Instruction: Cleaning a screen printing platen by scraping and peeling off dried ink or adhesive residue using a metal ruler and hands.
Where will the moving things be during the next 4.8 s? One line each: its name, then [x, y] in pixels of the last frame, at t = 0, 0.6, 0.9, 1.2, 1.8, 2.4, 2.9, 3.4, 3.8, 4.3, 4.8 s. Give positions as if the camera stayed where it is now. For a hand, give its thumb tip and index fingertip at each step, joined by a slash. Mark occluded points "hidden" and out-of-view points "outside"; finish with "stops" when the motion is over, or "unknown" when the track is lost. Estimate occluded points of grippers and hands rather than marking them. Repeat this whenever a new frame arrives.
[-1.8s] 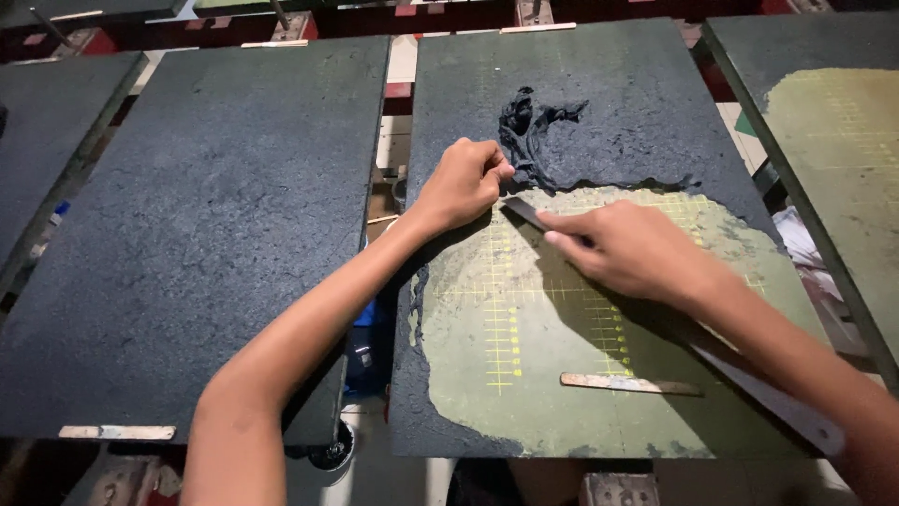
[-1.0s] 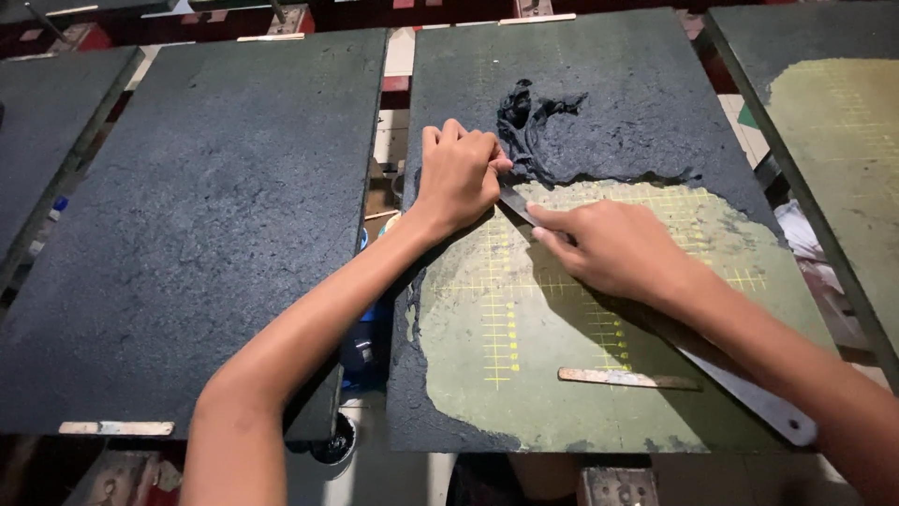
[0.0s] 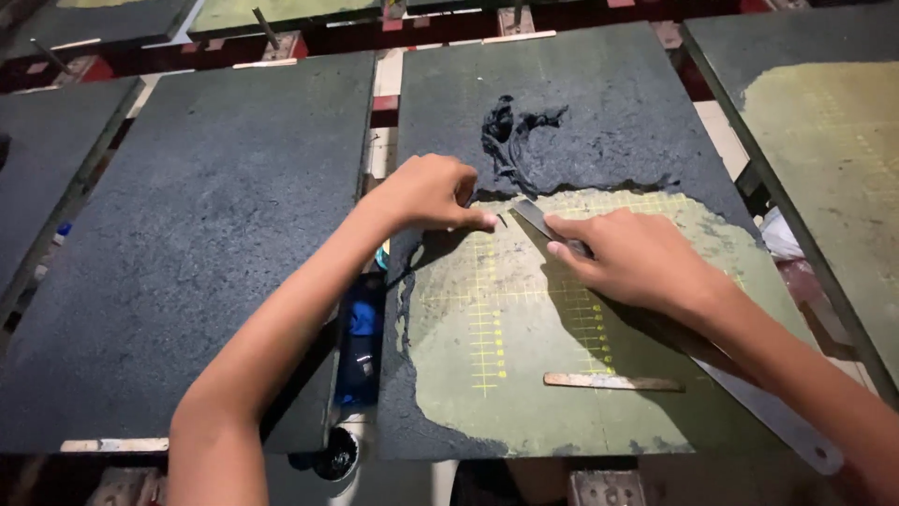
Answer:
long metal ruler: [664, 326] [612, 319] [608, 311] [627, 315] [630, 307] [630, 310] [629, 310] [633, 312] [629, 316] [617, 286] [616, 273]
left hand: [493, 224]/[461, 209] [473, 199]/[457, 199] [453, 224]/[431, 211] [464, 226]/[447, 214] [452, 217]/[442, 211] [435, 208]/[436, 200] [452, 216]/[444, 210] [454, 194]/[432, 203] [469, 221]/[452, 207] [460, 197]/[448, 204] [453, 196]/[447, 205]
right hand: [558, 246]/[546, 227] [506, 272]/[498, 247] [508, 271]/[496, 247] [519, 274]/[506, 248] [522, 265]/[509, 251] [519, 265]/[507, 247] [517, 265]/[507, 245] [515, 267]/[508, 246] [512, 271]/[503, 246] [500, 264]/[485, 235] [509, 241]/[489, 224]

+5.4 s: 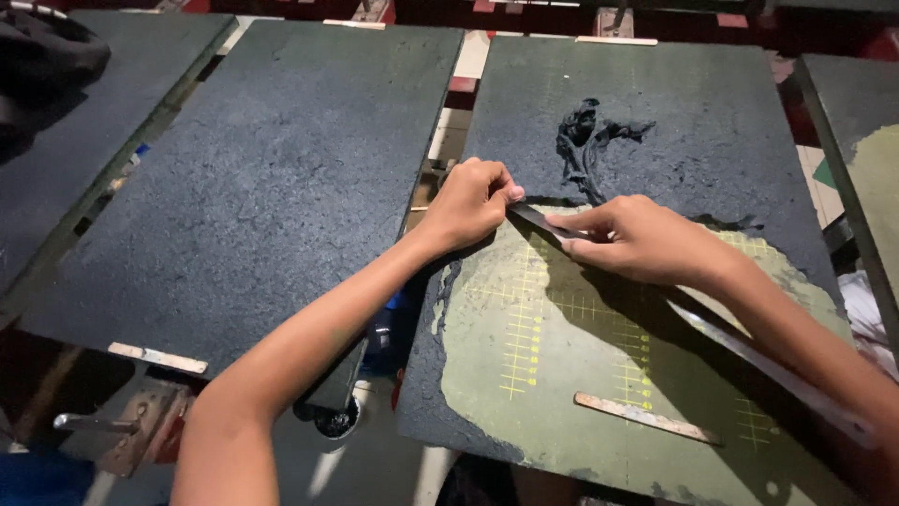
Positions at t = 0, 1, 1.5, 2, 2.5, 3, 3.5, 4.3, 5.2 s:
long metal ruler: [678, 309] [708, 297] [708, 302] [707, 315] [694, 297] [687, 291] [698, 279] [749, 268] [846, 270]
left hand: [519, 191]/[508, 200] [519, 179]/[507, 197] [530, 225]/[494, 172] [510, 202]/[489, 206] [501, 197]/[485, 208] [504, 193]/[486, 205] [503, 194]/[486, 206] [509, 194]/[476, 201] [583, 192]/[571, 188]
right hand: [567, 249]/[551, 228] [594, 239]/[571, 216] [582, 243]/[560, 221] [561, 269]/[543, 232] [549, 263]/[522, 232] [559, 262]/[532, 228] [564, 254]/[538, 218] [619, 231]/[593, 219] [680, 238]/[654, 227]

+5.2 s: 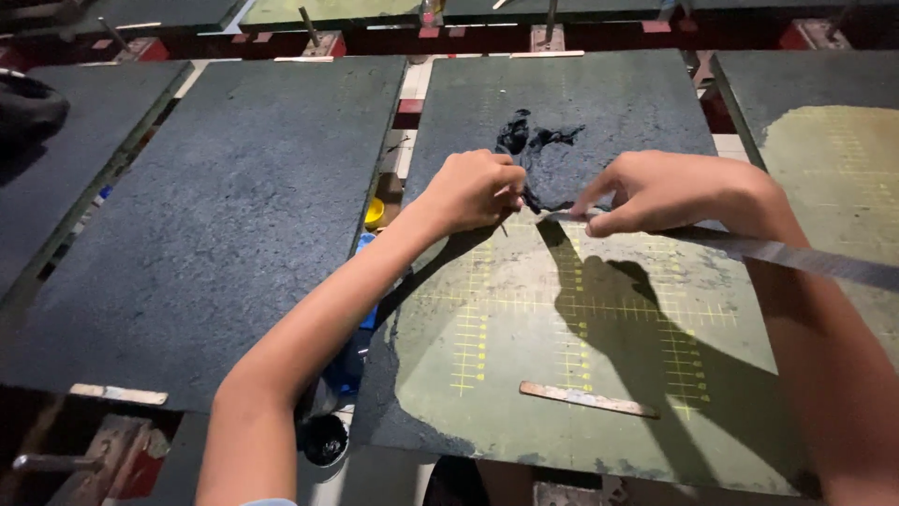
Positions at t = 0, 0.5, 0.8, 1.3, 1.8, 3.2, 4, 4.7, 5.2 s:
long metal ruler: [730, 245] [705, 233] [708, 205] [681, 223] [630, 219] [701, 195] [741, 174] stops
clump of peeled black residue: [524, 141] [524, 141] [524, 141] [524, 141] [524, 141] [528, 155] [518, 72] [508, 102] [509, 108]
left hand: [516, 198]/[504, 196] [513, 176]/[494, 195] [500, 189]/[500, 191] [509, 203]/[497, 197] [508, 197]/[494, 196] [520, 194]/[528, 179] [541, 67]/[529, 57] [539, 89]/[539, 74] [534, 100]/[514, 108]
right hand: [589, 231]/[574, 224] [566, 207]/[543, 214] [579, 176]/[562, 184] [556, 179]/[546, 194] [572, 171]/[562, 185] [626, 118]/[615, 113] [663, 103]/[645, 110] [660, 109]/[641, 106] [656, 109]/[659, 118]

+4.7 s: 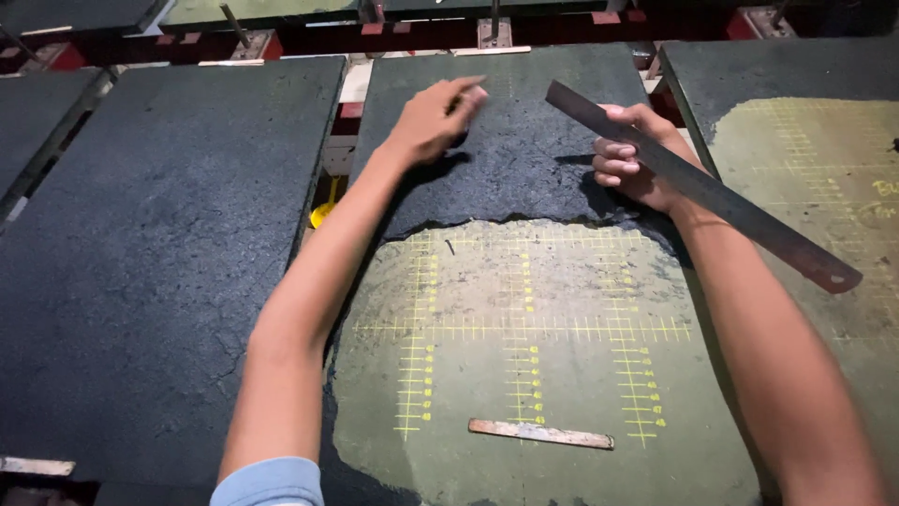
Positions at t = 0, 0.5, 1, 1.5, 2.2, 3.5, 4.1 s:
clump of peeled black residue: [457, 105] [456, 112] [447, 107] [440, 107] [438, 109] [522, 133] [551, 291]
left hand: [481, 94]/[485, 75] [481, 103]/[461, 113] [457, 94]/[459, 71] [472, 99]/[450, 96] [473, 87]/[464, 125] [577, 142]/[517, 134] [567, 325]/[555, 265]
right hand: [607, 115]/[588, 111] [603, 116]/[608, 125] [600, 115]/[589, 117] [603, 116]/[613, 126] [607, 112]/[615, 126] [600, 119]/[573, 115] [598, 120]/[572, 115]

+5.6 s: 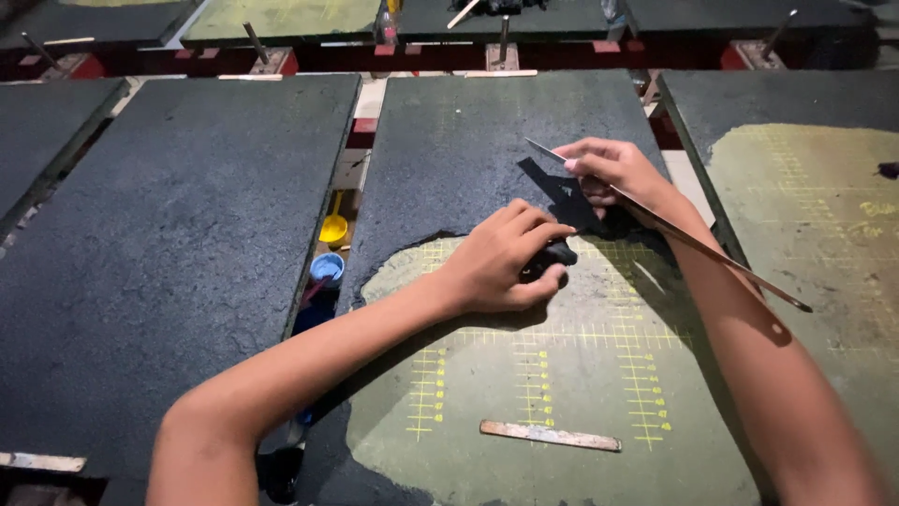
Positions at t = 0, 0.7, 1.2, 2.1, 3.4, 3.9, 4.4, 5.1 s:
long metal ruler: [660, 221] [658, 223] [658, 226] [640, 288] [600, 341] [587, 334] [580, 354] [675, 334]
clump of peeled black residue: [552, 256] [543, 250] [462, 155] [471, 145] stops
left hand: [562, 268]/[571, 233] [553, 266]/[567, 215] [478, 178]/[464, 112] [466, 203]/[465, 213] [451, 215]/[445, 221] [458, 213]/[443, 220] [463, 213]/[445, 216] [538, 253]/[523, 226]
right hand: [570, 164]/[556, 155] [569, 164]/[556, 156] [570, 165]/[558, 155] [534, 235]/[497, 170] [493, 270]/[480, 257] [494, 265]/[482, 254] [504, 261]/[495, 251] [594, 246]/[589, 204]

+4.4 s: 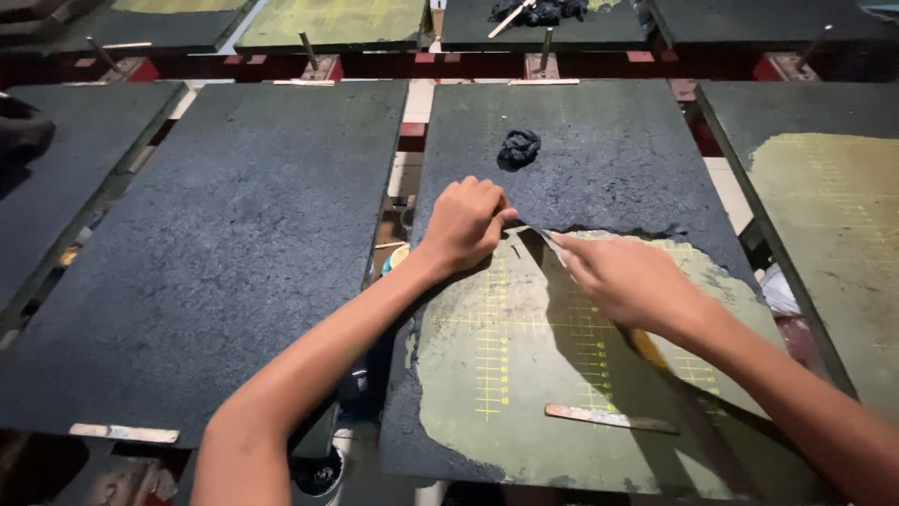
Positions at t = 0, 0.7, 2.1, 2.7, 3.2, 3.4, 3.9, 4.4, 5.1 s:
long metal ruler: [639, 342] [730, 324] [708, 356] [675, 364] [703, 367] [695, 353] [723, 346] [738, 343] [764, 394]
left hand: [517, 212]/[499, 214] [591, 250]/[574, 224] [583, 190]/[573, 191] [572, 220]/[562, 210] [567, 217]/[559, 219] [570, 217]/[560, 218] [567, 213]/[560, 215] [573, 212]/[563, 212] [608, 227]/[597, 216]
right hand: [567, 255]/[553, 247] [653, 242]/[644, 204] [611, 290]/[590, 261] [604, 298]/[589, 252] [623, 309]/[615, 283] [615, 284]/[601, 279] [663, 280]/[641, 267] [660, 267]/[636, 255] [679, 304]/[685, 303]

